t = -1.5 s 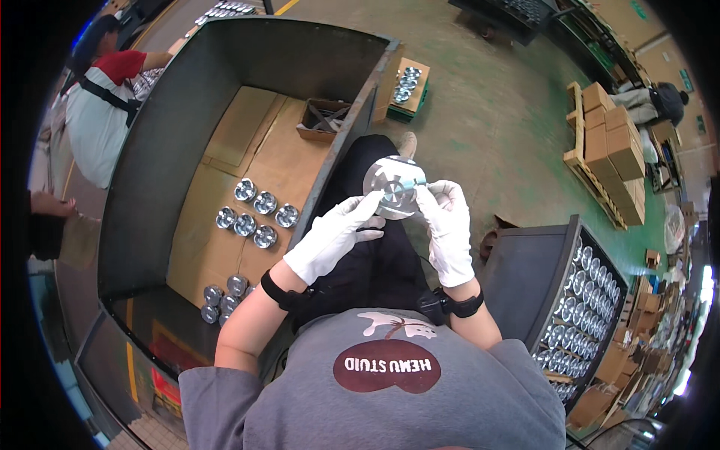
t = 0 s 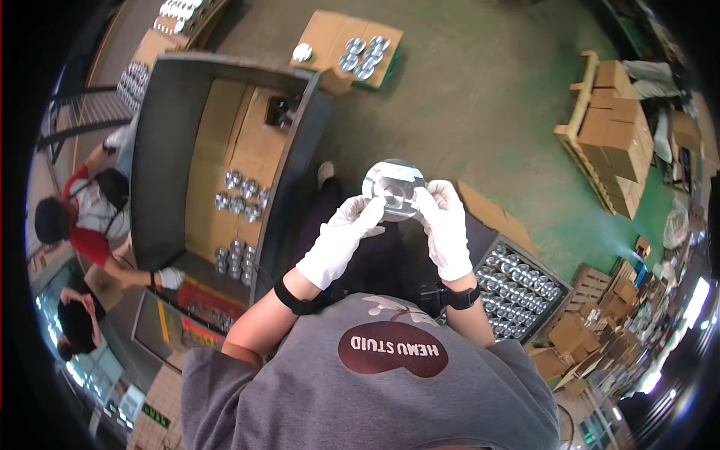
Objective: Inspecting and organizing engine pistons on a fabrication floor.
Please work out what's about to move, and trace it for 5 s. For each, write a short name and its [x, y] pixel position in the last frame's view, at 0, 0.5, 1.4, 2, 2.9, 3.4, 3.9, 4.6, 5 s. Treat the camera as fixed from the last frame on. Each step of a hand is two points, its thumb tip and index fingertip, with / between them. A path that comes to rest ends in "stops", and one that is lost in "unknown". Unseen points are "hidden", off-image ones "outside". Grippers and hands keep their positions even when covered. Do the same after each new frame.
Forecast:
silver engine piston: [394, 189] [525, 150] outside outside outside [179, 15] [158, 31] [147, 43] [155, 50]
left hand: [376, 202]/[382, 203] [492, 155]/[489, 157] unknown
right hand: [417, 194]/[424, 191] [535, 162]/[537, 164] outside outside unknown

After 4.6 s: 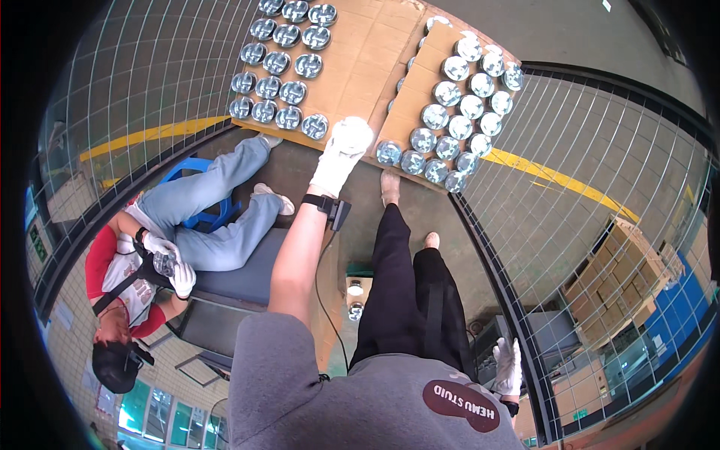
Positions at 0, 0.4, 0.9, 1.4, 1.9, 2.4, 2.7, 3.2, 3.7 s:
silver engine piston: [352, 135] [345, 125] [319, 96] [319, 98] [319, 98] [319, 98] [319, 98] hidden hidden
left hand: [337, 131]/[345, 123] [344, 115]/[342, 115] [324, 103]/[325, 99] [386, 197]/[384, 199] [392, 278]/[391, 271] [437, 348]/[437, 345] [457, 346]/[457, 343] [455, 353]/[456, 349] [430, 361]/[431, 361]
right hand: [518, 347]/[514, 336] [520, 345]/[512, 336] [521, 348]/[513, 340] [519, 345]/[513, 334] [519, 278]/[516, 264] [471, 265]/[471, 265] [407, 290]/[410, 294] [389, 351]/[389, 348] [371, 351]/[370, 348]

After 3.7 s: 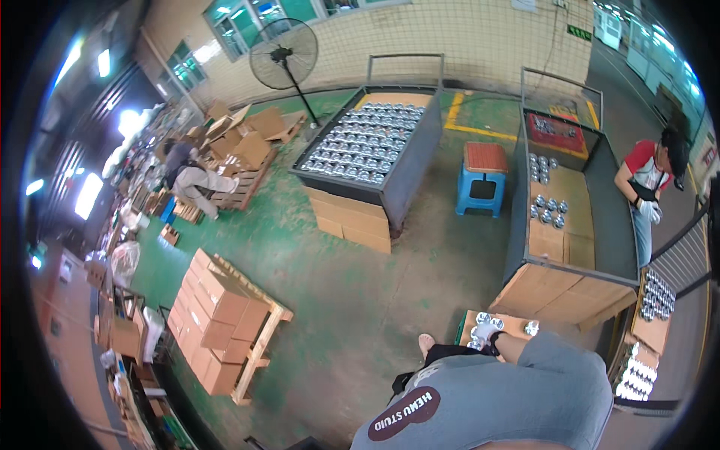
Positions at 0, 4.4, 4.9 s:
right hand: [477, 338]/[478, 337] [432, 277]/[434, 290] [432, 281]/[433, 291]

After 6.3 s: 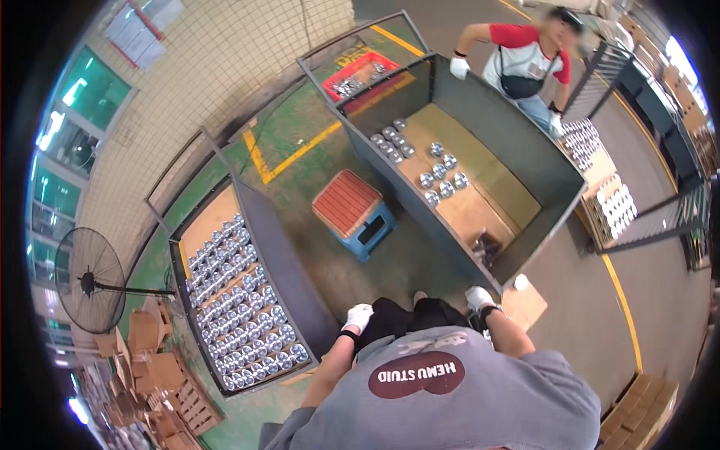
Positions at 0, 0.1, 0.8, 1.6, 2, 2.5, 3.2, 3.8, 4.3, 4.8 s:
silver engine piston: [396, 156] [396, 156] [396, 156] [396, 156] [396, 156] [396, 156] [396, 157] [379, 146] [335, 195] [344, 208]
left hand: [371, 310]/[372, 312] [381, 291]/[381, 293] [338, 158]/[335, 162] [422, 80]/[421, 80] [428, 48]/[429, 46] [409, 149]/[410, 148] [383, 176]/[391, 178] [394, 182]/[413, 187] [353, 222]/[376, 224] [347, 210]/[376, 223]
right hand: [468, 298]/[468, 299] [464, 295]/[460, 296] [421, 332]/[418, 332] [400, 284]/[406, 284] [393, 257]/[399, 259] [362, 244]/[365, 253] [368, 227]/[374, 232] [381, 205]/[394, 207] [362, 235]/[371, 229] [361, 240]/[371, 238]

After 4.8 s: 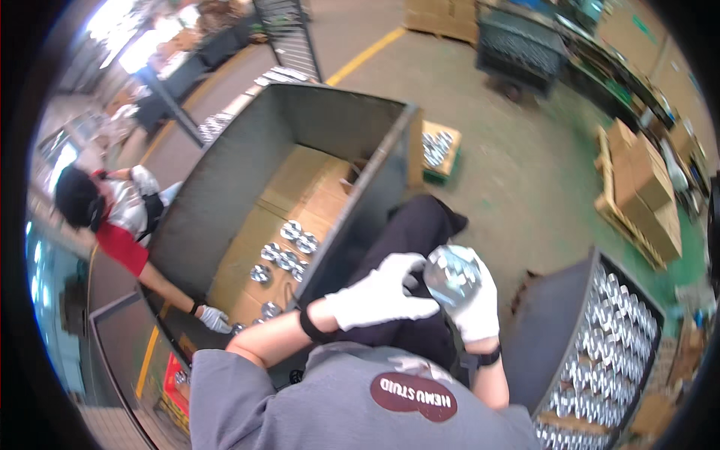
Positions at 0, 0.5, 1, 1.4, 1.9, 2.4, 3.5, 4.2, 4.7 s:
silver engine piston: [452, 276] [376, 206] [362, 197] [373, 204] [373, 208] [373, 207] [365, 212] [347, 185] [345, 190]
left hand: [427, 310]/[419, 259] [390, 259]/[391, 240] [367, 214]/[384, 225] [373, 217]/[387, 236] [369, 221]/[387, 236] [381, 228]/[388, 245] [373, 230]/[380, 227] [364, 226]/[357, 200] [362, 230]/[350, 203]
right hand: [460, 262]/[448, 251] [415, 205]/[398, 204] [399, 193]/[384, 197] [410, 203]/[397, 205] [409, 203]/[395, 205] [411, 204]/[394, 208] [396, 189]/[395, 204] [372, 228]/[359, 226] [399, 195]/[376, 200]

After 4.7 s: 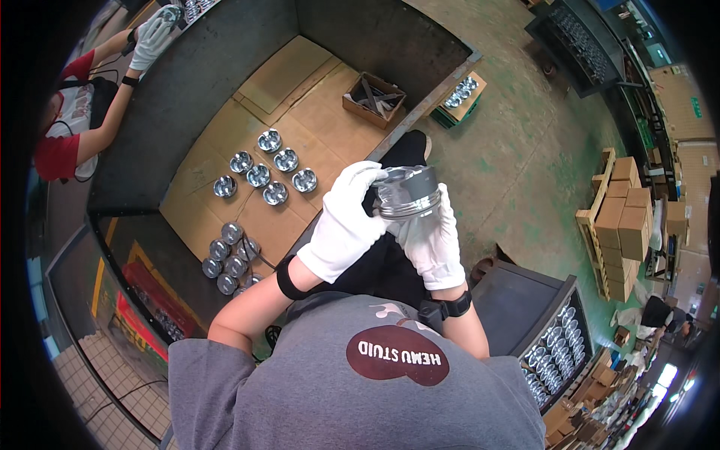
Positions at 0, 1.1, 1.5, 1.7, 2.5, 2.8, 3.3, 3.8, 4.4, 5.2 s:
silver engine piston: [406, 192] [395, 188] [396, 190] [403, 191] [416, 212] [414, 213] [417, 218] [282, 197] [266, 200] [258, 182]
left hand: [386, 212]/[383, 176] [397, 214]/[379, 178] [388, 215]/[376, 180] [385, 212]/[379, 179] [409, 235]/[399, 178] [405, 236]/[401, 183] [415, 242]/[410, 191] [329, 206]/[309, 169] [300, 226]/[291, 215] [249, 233]/[226, 229]
right hand: [446, 187]/[412, 175] [445, 187]/[404, 173] [430, 197]/[410, 173] [387, 214]/[426, 169] [456, 177]/[418, 161] [454, 177]/[420, 162] [439, 182]/[404, 167] [366, 166]/[350, 144] [323, 172]/[321, 165] [328, 177]/[324, 173]

